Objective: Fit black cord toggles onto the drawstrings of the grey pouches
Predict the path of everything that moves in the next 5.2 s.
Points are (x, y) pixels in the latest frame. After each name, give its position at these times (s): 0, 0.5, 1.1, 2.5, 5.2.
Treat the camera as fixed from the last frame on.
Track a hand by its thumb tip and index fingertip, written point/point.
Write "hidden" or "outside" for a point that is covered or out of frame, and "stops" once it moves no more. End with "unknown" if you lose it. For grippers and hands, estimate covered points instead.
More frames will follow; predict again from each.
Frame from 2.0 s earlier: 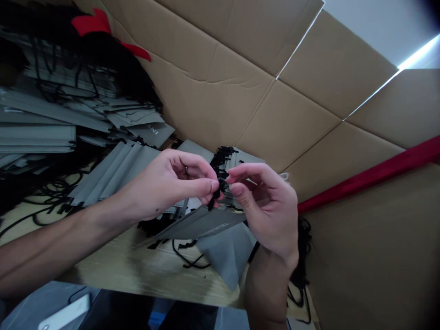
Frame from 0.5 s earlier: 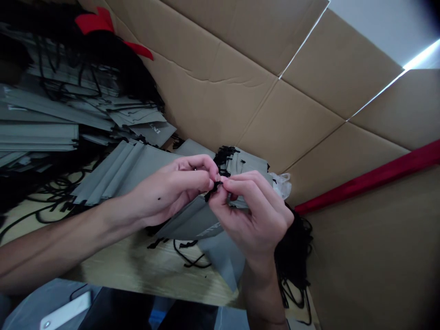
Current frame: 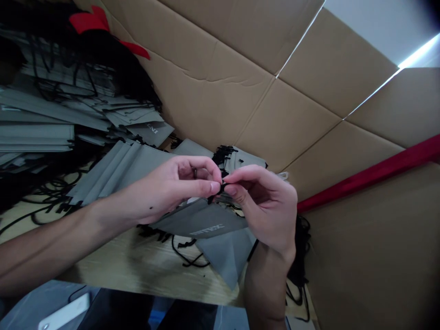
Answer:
grey INTEX drawstring pouch: (201, 220) (201, 247) (166, 271) (224, 143) (121, 165)
left hand: (226, 195)/(220, 190) (226, 200)/(211, 215) (220, 217)/(204, 238) unknown
right hand: (223, 185)/(224, 183) (224, 207)/(234, 176) (226, 225)/(231, 209) (246, 166)/(249, 174) (189, 160)/(193, 155)

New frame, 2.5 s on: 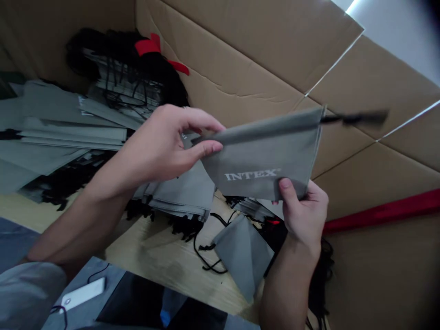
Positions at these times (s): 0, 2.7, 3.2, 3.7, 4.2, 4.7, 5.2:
grey INTEX drawstring pouch: (263, 158) (181, 167) stops
grey INTEX drawstring pouch: hidden (213, 157) (237, 138) (260, 143) (249, 219) (259, 239) (251, 236)
right hand: (280, 180)/(280, 188) (211, 165)/(215, 161) (240, 149)/(237, 147) (284, 174)/(294, 168) (289, 199)/(285, 186) (276, 201)/(281, 200) (268, 211)/(275, 203)

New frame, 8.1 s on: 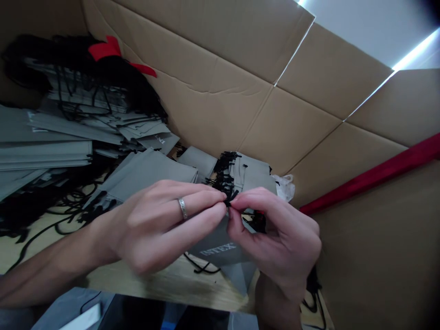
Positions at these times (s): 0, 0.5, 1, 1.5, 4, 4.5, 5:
grey INTEX drawstring pouch: (217, 244) (217, 239) (217, 235) (206, 262) (196, 257) (198, 257) (193, 274)
left hand: (205, 225)/(228, 222) (215, 218)/(213, 222) (225, 218)/(230, 199) (222, 213)/(217, 230) (212, 217)/(213, 239) (211, 212)/(211, 234) (204, 222)/(204, 249)
right hand: (236, 206)/(233, 216) (235, 211)/(228, 222) (240, 205)/(238, 208) (229, 225)/(234, 207) (240, 225)/(243, 197) (233, 216)/(245, 205) (230, 246)/(236, 223)

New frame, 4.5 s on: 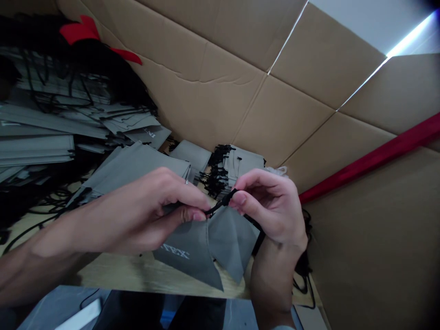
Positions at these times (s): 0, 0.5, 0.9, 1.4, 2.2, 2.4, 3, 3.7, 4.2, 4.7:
grey INTEX drawstring pouch: (186, 249) (180, 267) (162, 298) (187, 240) (186, 245) (174, 259) (167, 264) (197, 225) (193, 225) (199, 231)
left hand: (199, 204)/(200, 226) (192, 215)/(192, 241) (195, 246)/(191, 291) (202, 197)/(207, 214) (206, 198)/(202, 220) (208, 202)/(201, 224) (205, 203)/(202, 225) (231, 194)/(221, 188) (217, 200)/(212, 193) (229, 191)/(221, 184)
right hand: (223, 207)/(235, 196) (219, 237)/(224, 214) (243, 285)/(231, 235) (228, 198)/(235, 188) (223, 232)/(229, 180) (216, 219)/(223, 201) (235, 214)/(243, 177) (225, 183)/(226, 179) (222, 190)/(218, 206) (216, 196)/(222, 177)

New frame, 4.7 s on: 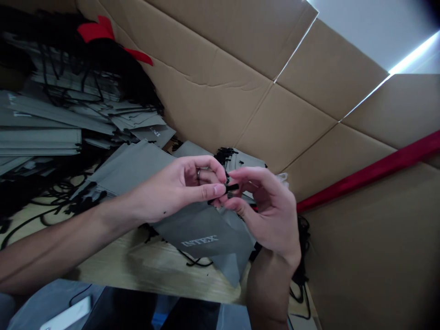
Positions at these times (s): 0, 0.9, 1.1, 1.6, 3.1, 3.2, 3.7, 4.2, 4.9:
grey INTEX drawstring pouch: (203, 231) (191, 271) (196, 272) (189, 286) (206, 234) (206, 229) (213, 231) (212, 217) (215, 226)
left hand: (235, 194)/(226, 186) (229, 212)/(210, 232) (230, 213)/(209, 231) (226, 229)/(195, 238) (220, 201)/(223, 200) (217, 201)/(221, 203) (225, 190)/(227, 184) (226, 189)/(225, 188) (215, 197)/(220, 198)
right hand: (221, 198)/(229, 180) (235, 199)/(230, 203) (233, 202)/(233, 206) (234, 194)/(232, 208) (213, 208)/(232, 191) (220, 199)/(236, 185) (229, 189)/(248, 186) (238, 187)/(234, 190) (233, 193)/(227, 199)

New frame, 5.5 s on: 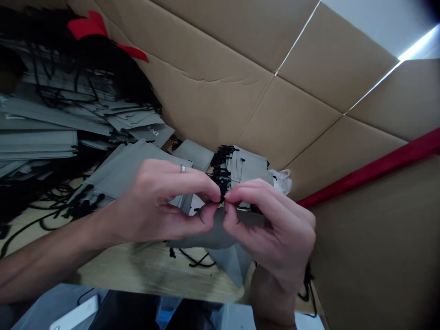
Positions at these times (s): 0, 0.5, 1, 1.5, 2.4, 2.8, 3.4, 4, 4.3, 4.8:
grey INTEX drawstring pouch: (214, 234) (212, 237) (217, 221) (215, 222) (208, 241) (210, 239) (209, 243) (191, 273) (205, 243) (205, 247)
left hand: (212, 201)/(215, 205) (216, 206)/(220, 211) (210, 212)/(229, 213) (227, 208)/(232, 192) (222, 204)/(227, 211) (219, 204)/(225, 213) (217, 205)/(224, 217) (216, 225)/(217, 242) (216, 206)/(220, 219) (218, 203)/(220, 214)
right hand: (233, 198)/(225, 207) (235, 199)/(227, 209) (231, 196)/(222, 205) (242, 191)/(235, 199) (238, 201)/(245, 184) (240, 200)/(248, 179) (227, 224)/(233, 189) (227, 229)/(231, 223) (232, 216)/(238, 190) (238, 201)/(241, 198)

